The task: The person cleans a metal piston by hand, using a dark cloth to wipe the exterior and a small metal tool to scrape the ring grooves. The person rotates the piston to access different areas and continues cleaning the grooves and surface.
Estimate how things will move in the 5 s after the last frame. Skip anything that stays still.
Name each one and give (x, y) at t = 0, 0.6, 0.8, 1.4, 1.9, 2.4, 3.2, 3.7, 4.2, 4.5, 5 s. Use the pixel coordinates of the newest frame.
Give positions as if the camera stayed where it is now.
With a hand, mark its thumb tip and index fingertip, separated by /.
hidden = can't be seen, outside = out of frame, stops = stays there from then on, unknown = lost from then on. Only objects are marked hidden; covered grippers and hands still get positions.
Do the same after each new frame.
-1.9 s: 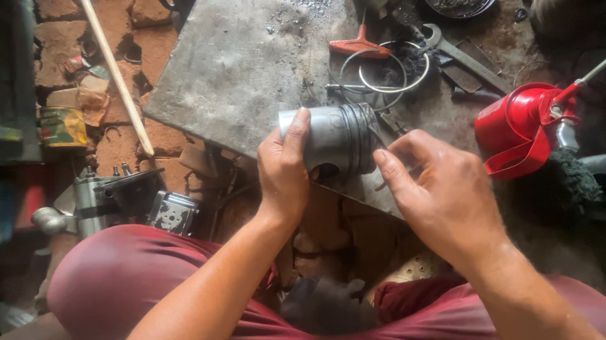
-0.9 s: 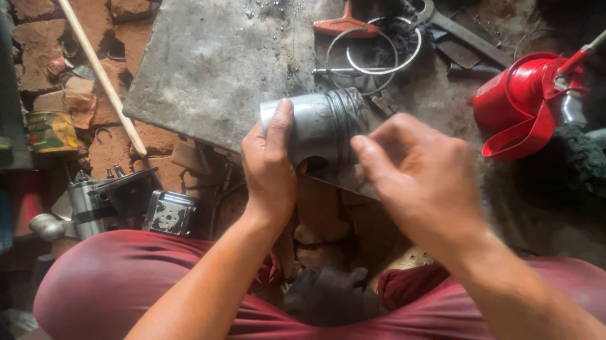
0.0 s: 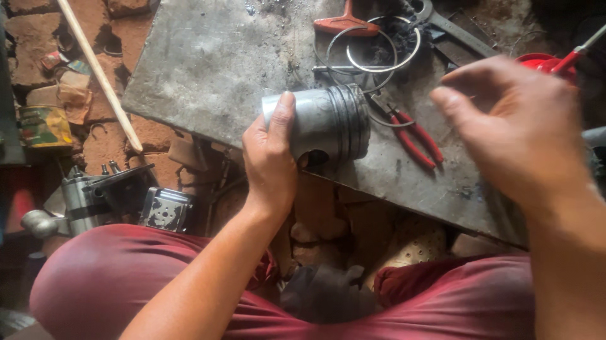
metal piston: (317, 127) (318, 124) (321, 121) (320, 122) (325, 122) (321, 119) (341, 123) (337, 124) (340, 117) (323, 133) (315, 142)
dark cleaning cloth: (595, 168) (595, 168) (595, 168) (595, 168) (558, 147) (503, 149) (358, 155) (347, 158) (451, 84) (340, 109) (324, 119)
curved metal scraper (piston ring piece): (383, 121) (383, 121) (384, 102) (491, 137) (571, 163) hidden hidden hidden hidden hidden hidden
left hand: (282, 100)/(305, 109) (285, 98)/(307, 108) (287, 96)/(309, 105) (284, 94)/(306, 103) (290, 93)/(310, 109) (283, 89)/(304, 108) (328, 115)/(340, 100) (326, 107)/(331, 104) (316, 88)/(319, 93) (314, 92)/(322, 102) (299, 82)/(310, 73)
right hand: (433, 96)/(441, 83) (381, 133)/(403, 113) (384, 130)/(395, 119) outside (544, 172)/(575, 156) unknown

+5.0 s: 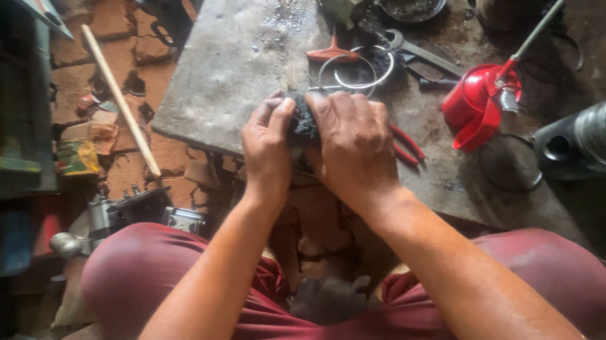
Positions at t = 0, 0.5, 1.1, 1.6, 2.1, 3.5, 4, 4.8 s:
metal piston: (301, 149) (313, 128) (324, 122) (325, 118) (325, 116) (328, 118) stops
dark cleaning cloth: (303, 121) (372, 134) (345, 158) (342, 170) (339, 167) (334, 164) (334, 167) (336, 176)
left hand: (286, 102)/(294, 97) (299, 108)/(292, 110) (325, 134)/(309, 95) (317, 154)/(311, 89) (309, 140)/(311, 91) (307, 139)/(314, 94) (308, 134)/(314, 93) (310, 128)/(320, 90)
right hand: (312, 137)/(312, 106) (369, 114)/(374, 118) (347, 145)/(348, 159) (353, 144)/(348, 170) (354, 135)/(342, 162) (348, 136)/(343, 168) (349, 142)/(340, 170) (360, 133)/(337, 160)

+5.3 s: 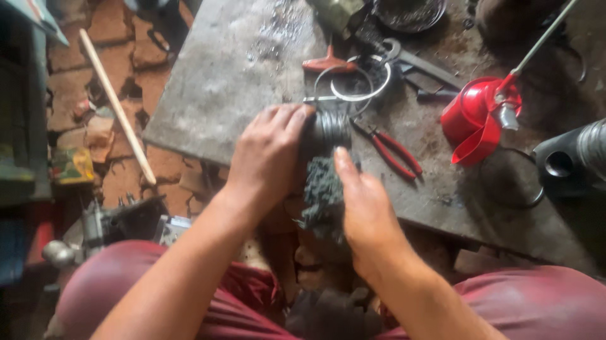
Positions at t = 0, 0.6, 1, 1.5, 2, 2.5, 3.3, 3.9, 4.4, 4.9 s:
dark cleaning cloth: (323, 194) (318, 192) (325, 192) (325, 187) (325, 183) (324, 199) (329, 183) (322, 174) (324, 170) (338, 170)
right hand: (344, 153)/(316, 174) (339, 153)/(317, 177) (340, 154)/(322, 181) (338, 168)/(326, 183) (330, 178)/(328, 196) (339, 167)/(319, 182) (339, 178)/(332, 192) (331, 161)/(329, 172) (328, 155)/(330, 162) (339, 158)/(352, 148)

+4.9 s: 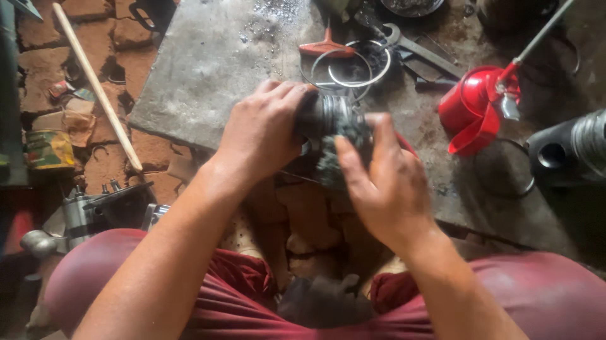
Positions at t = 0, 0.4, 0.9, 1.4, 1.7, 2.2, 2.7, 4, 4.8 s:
metal piston: (320, 118) (314, 128) (298, 151) (297, 153) (303, 145) (307, 144) (309, 144) (313, 148) (315, 146)
dark cleaning cloth: (341, 151) (357, 139) (356, 145) (353, 151) (349, 137) (342, 134) (344, 124) (339, 132) (360, 135)
curved metal scraper (piston ring piece): (331, 127) (328, 134) (324, 142) (325, 144) (321, 147) (324, 142) (327, 138) (325, 145) (342, 152)
left hand: (297, 131)/(310, 89) (291, 140)/(308, 92) (278, 150)/(312, 116) (279, 137)/(290, 92) (278, 127)/(272, 105) (288, 127)/(290, 113) (288, 128)/(290, 115) (294, 130)/(296, 115) (295, 128)/(299, 112)
right hand: (343, 139)/(355, 129) (354, 140)/(362, 122) (353, 149)/(357, 138) (351, 155)/(353, 142) (356, 145)/(348, 128) (341, 139)/(328, 128) (358, 132)/(337, 119) (356, 143)/(336, 127) (352, 141)/(358, 139)

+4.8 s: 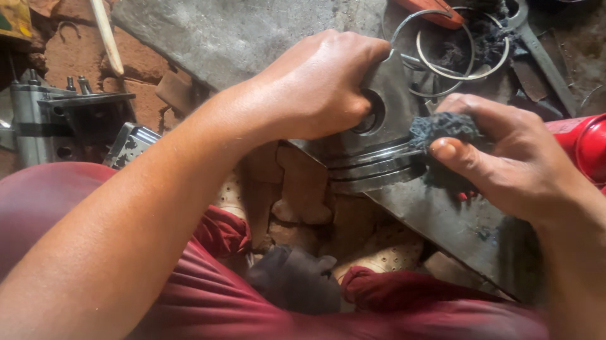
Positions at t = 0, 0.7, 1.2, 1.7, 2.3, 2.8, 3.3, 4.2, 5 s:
dark cleaning cloth: (445, 142) (428, 151) (421, 153) (420, 136) (430, 129) (425, 131) (438, 133) (444, 113) (539, 71)
curved metal scraper (piston ring piece): (409, 153) (407, 155) (402, 155) (411, 148) (422, 136) (414, 145) (418, 135) (428, 66) (468, 63)
left hand: (357, 93)/(371, 69) (358, 93)/(378, 67) (360, 93)/(380, 67) (361, 94)/(376, 70) (355, 90)/(371, 66) (358, 88)/(375, 65) (358, 91)/(373, 68) (376, 107)/(416, 54) (427, 61)/(406, 55)
right hand: (433, 147)/(437, 142) (440, 104)/(455, 151) (438, 98)/(453, 151) (440, 98)/(451, 138) (460, 85)/(461, 131) (460, 83)/(480, 136) (472, 77)/(464, 118) (474, 70)/(449, 56) (552, 38)/(554, 46)

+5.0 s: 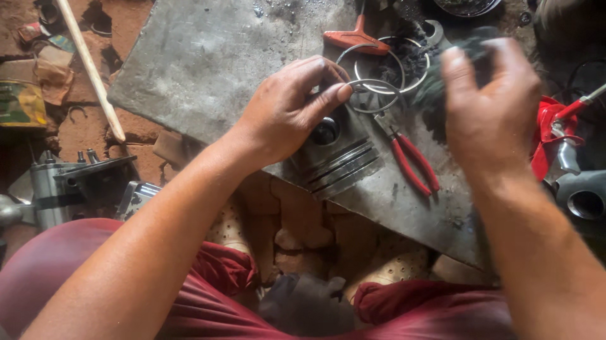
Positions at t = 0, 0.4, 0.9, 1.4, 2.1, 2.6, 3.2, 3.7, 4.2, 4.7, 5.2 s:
metal piston: (330, 149) (325, 147) (330, 147) (321, 149) (317, 148) (313, 148) (317, 152) (317, 153) (320, 150) (321, 152) (319, 155)
dark cleaning cloth: (450, 80) (370, 112) (380, 102) stops
curved metal scraper (piston ring piece): (381, 87) (362, 88) (444, 73) (393, 140) (370, 150) (348, 156) (348, 157) (336, 163) (360, 154) (355, 151) (352, 149)
left hand: (348, 91)/(336, 89) (342, 91)/(338, 87) (340, 88)/(320, 77) (332, 91)/(318, 105) (339, 93)/(323, 100) (336, 92)/(328, 93) (338, 94)/(331, 93) (341, 92)/(326, 95) (344, 91)/(329, 97) (344, 93)/(327, 101) (345, 88)/(323, 98)
right hand: (438, 58)/(447, 61) (368, 106)/(372, 75) (448, 88)/(454, 79) (411, 123)/(405, 112) (365, 165)/(367, 153) (355, 165)/(353, 152) (358, 162)/(356, 157) (336, 169)/(354, 160) (374, 160)/(371, 151) (357, 156)/(363, 143) (356, 155)/(366, 140)

